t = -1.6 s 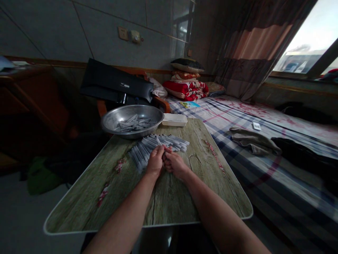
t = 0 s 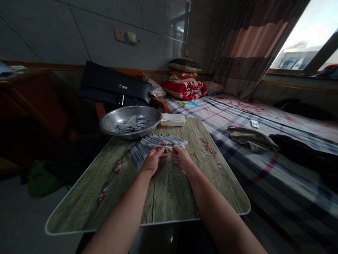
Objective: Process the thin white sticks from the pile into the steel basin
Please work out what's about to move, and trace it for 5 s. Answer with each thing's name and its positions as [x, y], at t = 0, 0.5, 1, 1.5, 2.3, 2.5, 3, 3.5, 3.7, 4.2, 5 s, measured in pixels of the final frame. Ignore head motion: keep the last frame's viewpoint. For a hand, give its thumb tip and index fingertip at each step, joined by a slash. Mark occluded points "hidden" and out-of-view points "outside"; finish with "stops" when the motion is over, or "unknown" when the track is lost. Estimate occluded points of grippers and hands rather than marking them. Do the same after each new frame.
thin white pen-like stick: [163, 149] [164, 148] [163, 148] [163, 148] [162, 149] [156, 148] [136, 145] [157, 146] [156, 154] [168, 161] [168, 157]
left hand: [165, 148]/[165, 145] [161, 144]/[162, 146] [161, 144]/[161, 147] [160, 144]/[160, 147] [160, 144]/[160, 147] [156, 142]/[157, 146] [140, 142]/[143, 144] [166, 145]/[164, 149] [156, 145]/[156, 149] [168, 152]/[173, 151] [167, 153]/[169, 150]
right hand: [172, 144]/[175, 152] [171, 146]/[171, 152] [168, 146]/[170, 153] [167, 148]/[170, 153] [166, 148]/[169, 154] [168, 154]/[170, 151] [168, 150]/[170, 152] [167, 151]/[169, 151] [172, 147]/[172, 149] [183, 139]/[176, 145] [183, 141]/[177, 144]

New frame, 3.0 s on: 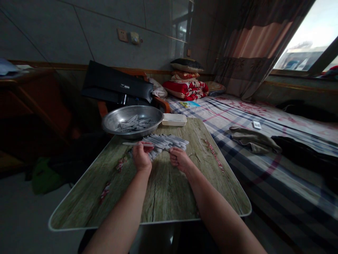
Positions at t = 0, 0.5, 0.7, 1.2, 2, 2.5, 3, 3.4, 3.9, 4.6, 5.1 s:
thin white pen-like stick: [138, 144] [158, 145] [157, 154] [169, 161] [168, 157] [150, 128] hidden hidden hidden hidden hidden
pile of thin white sticks: [156, 145] [156, 145] [156, 145] [156, 145] [156, 145] [156, 145] [156, 145] [156, 145] [162, 146] [167, 149] [166, 150]
left hand: [141, 141]/[144, 143] [167, 145]/[165, 149] [157, 145]/[157, 148] [169, 152]/[174, 151] [168, 153]/[170, 150] [145, 121]/[148, 120] [129, 133]/[129, 133] [137, 147]/[137, 144] [149, 145]/[147, 141] [163, 147]/[155, 142] [168, 178]/[167, 155]
right hand: [169, 150]/[171, 152] [168, 150]/[170, 151] [173, 147]/[173, 149] [185, 139]/[177, 145] [184, 141]/[178, 144] [178, 143]/[176, 147] [175, 144]/[174, 149] [174, 146]/[173, 150] [171, 149]/[171, 152] [171, 153]/[171, 148] [174, 150]/[173, 148]

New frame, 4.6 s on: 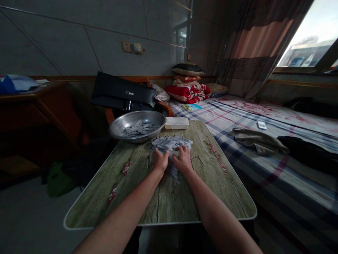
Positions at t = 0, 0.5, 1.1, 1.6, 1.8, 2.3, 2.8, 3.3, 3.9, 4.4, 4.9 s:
pile of thin white sticks: [170, 152] [169, 153] [166, 153] [165, 153] [165, 153] [159, 156] [162, 156] stops
thin white pen-like stick: hidden hidden hidden hidden hidden hidden hidden hidden hidden [186, 142] [171, 156]
left hand: [167, 150]/[159, 146] [172, 181]/[170, 158] [173, 172]/[171, 158] [174, 172]/[170, 158] [176, 174]/[171, 158] [176, 173]/[173, 164] [171, 172]/[172, 165] [169, 172]/[171, 164] [170, 171]/[171, 163] [171, 171]/[172, 163] [172, 151]/[176, 151]
right hand: [174, 156]/[175, 151] [177, 152]/[176, 151] [169, 138]/[173, 134] [169, 141]/[172, 137] [168, 144]/[171, 139] [170, 148]/[172, 145] [185, 152]/[183, 146] [190, 156]/[187, 150] [190, 156]/[189, 155] [190, 152]/[188, 149] [171, 158]/[169, 162]

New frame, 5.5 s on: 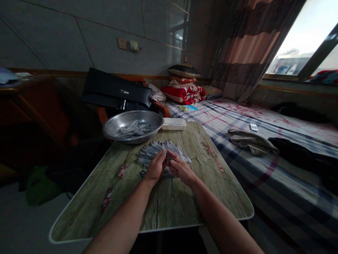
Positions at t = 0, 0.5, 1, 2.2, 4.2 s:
left hand: [166, 151]/[170, 154] [167, 151]/[170, 155] [169, 152]/[170, 155] [162, 148]/[162, 148] [167, 151]/[167, 153]
right hand: [170, 161]/[167, 159] [170, 159]/[168, 161] [169, 158]/[168, 165] [169, 166]/[165, 163] [175, 155]/[177, 160]

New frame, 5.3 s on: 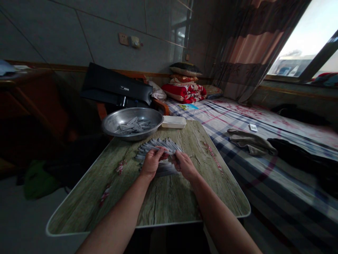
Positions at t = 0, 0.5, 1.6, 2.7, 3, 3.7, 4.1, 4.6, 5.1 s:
thin white pen-like stick: [167, 154] [165, 153] [157, 156] [168, 159] [164, 162] hidden hidden hidden hidden
left hand: [165, 148]/[164, 150] [163, 147]/[163, 151] [159, 147]/[160, 151] [167, 154]/[169, 149] [166, 153]/[166, 151] [132, 108]/[135, 111] [145, 143]/[141, 139] [161, 157]/[164, 155] [164, 155]/[168, 156]
right hand: [175, 151]/[174, 157] [173, 155]/[173, 158] [178, 159]/[178, 154] [174, 159]/[168, 150] [179, 153]/[175, 150] [181, 151]/[179, 150] [180, 151]/[178, 150] [179, 152]/[177, 151] [176, 153]/[174, 154]

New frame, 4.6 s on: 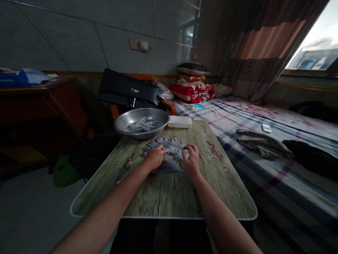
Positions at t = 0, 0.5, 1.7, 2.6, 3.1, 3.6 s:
left hand: [166, 155]/[169, 154] [169, 154]/[173, 154] [178, 150]/[180, 155] [173, 148]/[176, 154] [173, 149]/[175, 155] [171, 148]/[173, 154]
right hand: [184, 151]/[182, 150] [181, 152]/[179, 153] [176, 156]/[176, 157] [173, 154]/[176, 162] [170, 156]/[173, 164] unknown

